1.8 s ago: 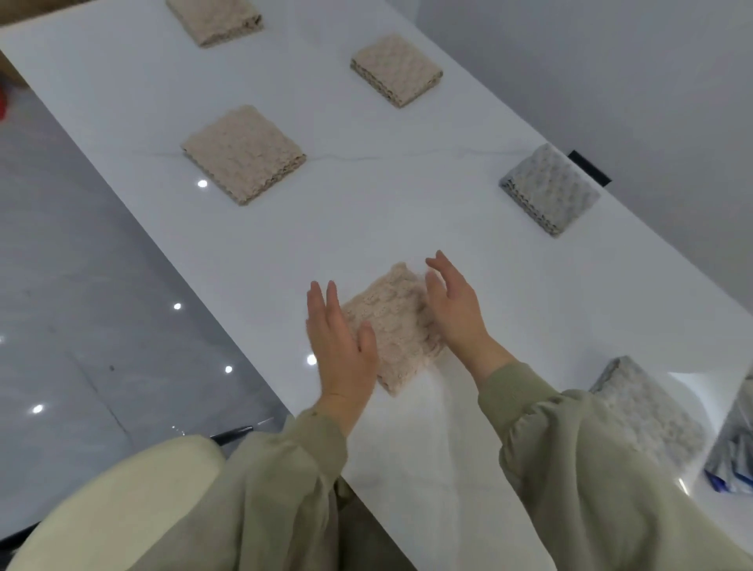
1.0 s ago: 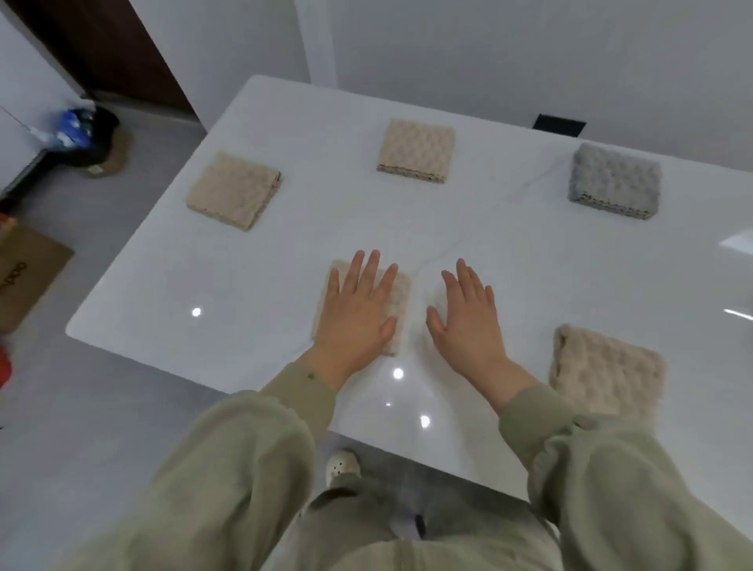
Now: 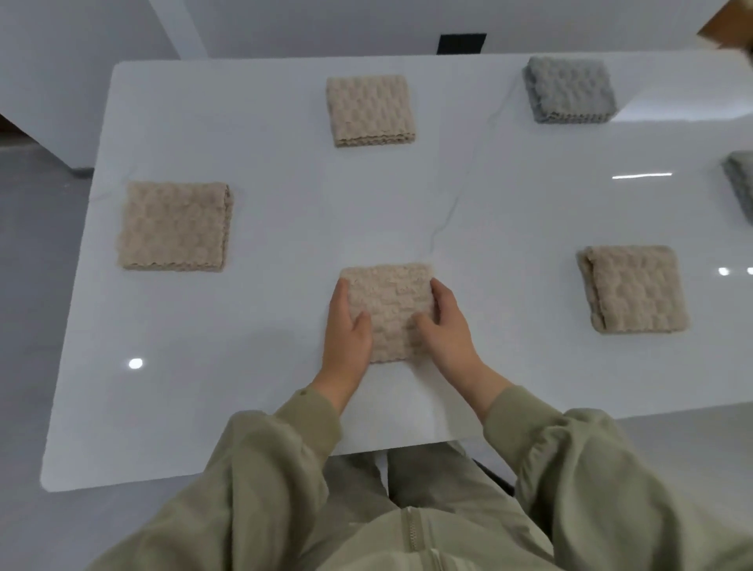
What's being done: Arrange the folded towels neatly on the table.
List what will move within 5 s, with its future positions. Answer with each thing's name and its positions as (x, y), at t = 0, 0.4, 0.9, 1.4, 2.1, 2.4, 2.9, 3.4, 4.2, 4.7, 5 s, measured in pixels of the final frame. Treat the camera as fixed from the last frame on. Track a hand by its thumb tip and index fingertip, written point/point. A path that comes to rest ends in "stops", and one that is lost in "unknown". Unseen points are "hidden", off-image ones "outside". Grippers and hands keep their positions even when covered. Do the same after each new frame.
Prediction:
folded beige towel: (175, 225) (175, 225) (175, 225) (175, 225) (175, 225) (175, 225) (175, 225) (175, 225) (167, 224) (161, 222) (157, 222)
left hand: (362, 310)/(344, 277) (356, 289)/(337, 266) (365, 291)/(343, 264) (333, 322)/(304, 306) (372, 340)/(329, 358) (370, 337)/(328, 353) (326, 343)/(281, 310) (129, 356)/(77, 297) (114, 224)/(98, 192) (119, 201)/(112, 180) (126, 205)/(115, 181)
right hand: (418, 314)/(430, 278) (420, 280)/(430, 256) (409, 286)/(423, 256) (418, 263)/(410, 237) (357, 270)/(341, 277) (359, 273)/(343, 279) (328, 277)/(315, 252) (179, 315)/(187, 260) (192, 209)/(224, 190) (184, 196)/(209, 178) (175, 199)/(202, 178)

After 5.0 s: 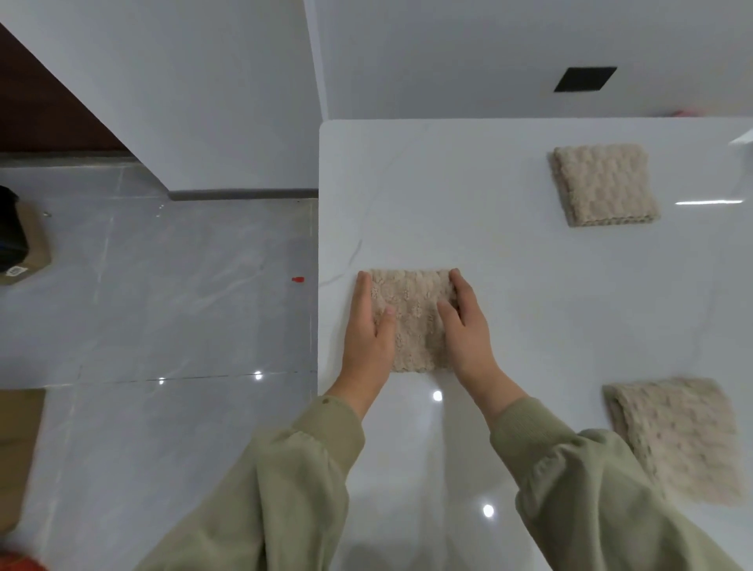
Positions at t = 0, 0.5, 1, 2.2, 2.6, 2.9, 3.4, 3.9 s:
folded beige towel: (412, 319) (412, 322) (395, 329) (411, 321) (410, 329) (409, 328) stops
left hand: (388, 304)/(365, 271) (388, 317)/(360, 279) (283, 333)/(289, 273) (400, 262)/(425, 247) (420, 293)/(454, 282) (421, 293)/(454, 281) (398, 212)/(441, 187) (391, 78)/(435, 57)
right hand: (441, 298)/(455, 269) (444, 305)/(465, 274) (313, 326)/(356, 286) (431, 362)/(477, 381) (423, 352)/(469, 368) (417, 347)/(462, 365) (414, 237)/(460, 242) (401, 96)/(439, 118)

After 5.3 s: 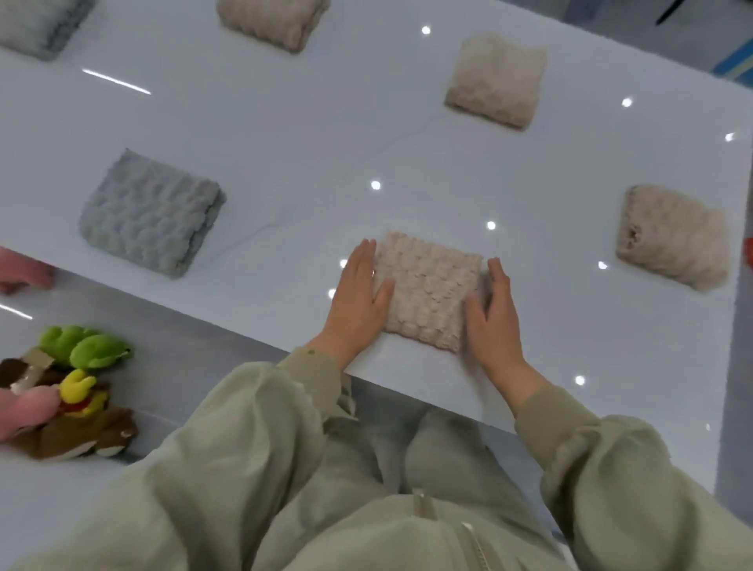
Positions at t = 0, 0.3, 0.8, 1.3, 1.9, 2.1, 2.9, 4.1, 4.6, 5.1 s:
left hand: (386, 274)/(369, 239) (409, 263)/(393, 229) (411, 255)/(400, 222) (415, 270)/(402, 236) (373, 277)/(358, 242) (379, 308)/(341, 291) (414, 319)/(365, 329) (173, 329)/(143, 279) (134, 224)/(123, 172) (113, 180)/(117, 150)
right hand: (469, 289)/(492, 257) (466, 284)/(489, 260) (475, 276)/(497, 258) (461, 287)/(484, 267) (474, 268)/(484, 233) (481, 243)/(467, 213) (435, 255)/(409, 236) (224, 298)/(240, 253) (186, 232)/(221, 196) (165, 201)/(210, 179)

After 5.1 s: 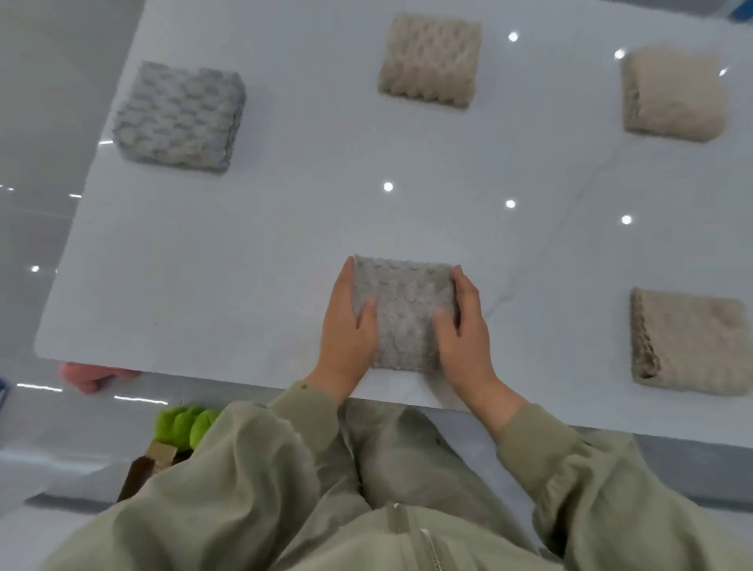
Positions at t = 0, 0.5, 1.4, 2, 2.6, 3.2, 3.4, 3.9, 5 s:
folded gray towel: (405, 313) (400, 294) (407, 296) (395, 297) (405, 303) (401, 293) stops
left hand: (371, 295)/(350, 258) (369, 271)/(351, 233) (336, 304)/(306, 279) (385, 327)/(338, 333) (381, 327)/(329, 325) (250, 328)/(216, 278) (200, 318)/(168, 260) (178, 240)/(162, 187) (141, 85)/(137, 66)
right hand: (437, 307)/(454, 268) (438, 277)/(454, 245) (465, 262)/(459, 230) (383, 247)/(360, 241) (400, 239)/(379, 230) (278, 283)/(279, 241) (231, 285)/(242, 237) (236, 224)/(259, 191) (215, 96)/(237, 84)

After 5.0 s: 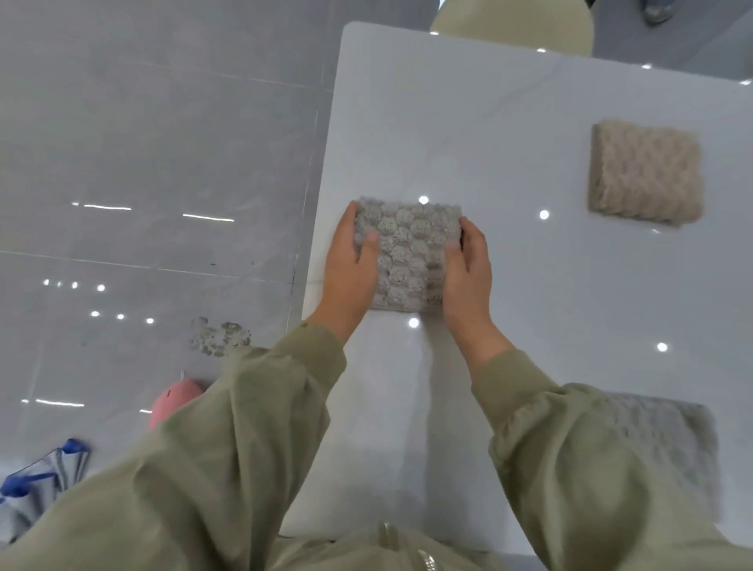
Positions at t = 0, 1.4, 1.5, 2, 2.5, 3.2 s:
left hand: (372, 232)/(352, 202) (439, 449)/(507, 440) (442, 454)/(508, 449) (428, 290)/(480, 278) (430, 220)/(464, 213) (443, 240)/(497, 226)
right hand: (451, 241)/(461, 218) (448, 476)/(504, 500) (450, 489)/(506, 515) (409, 376)/(459, 399) (412, 286)/(444, 318) (445, 310)/(481, 350)

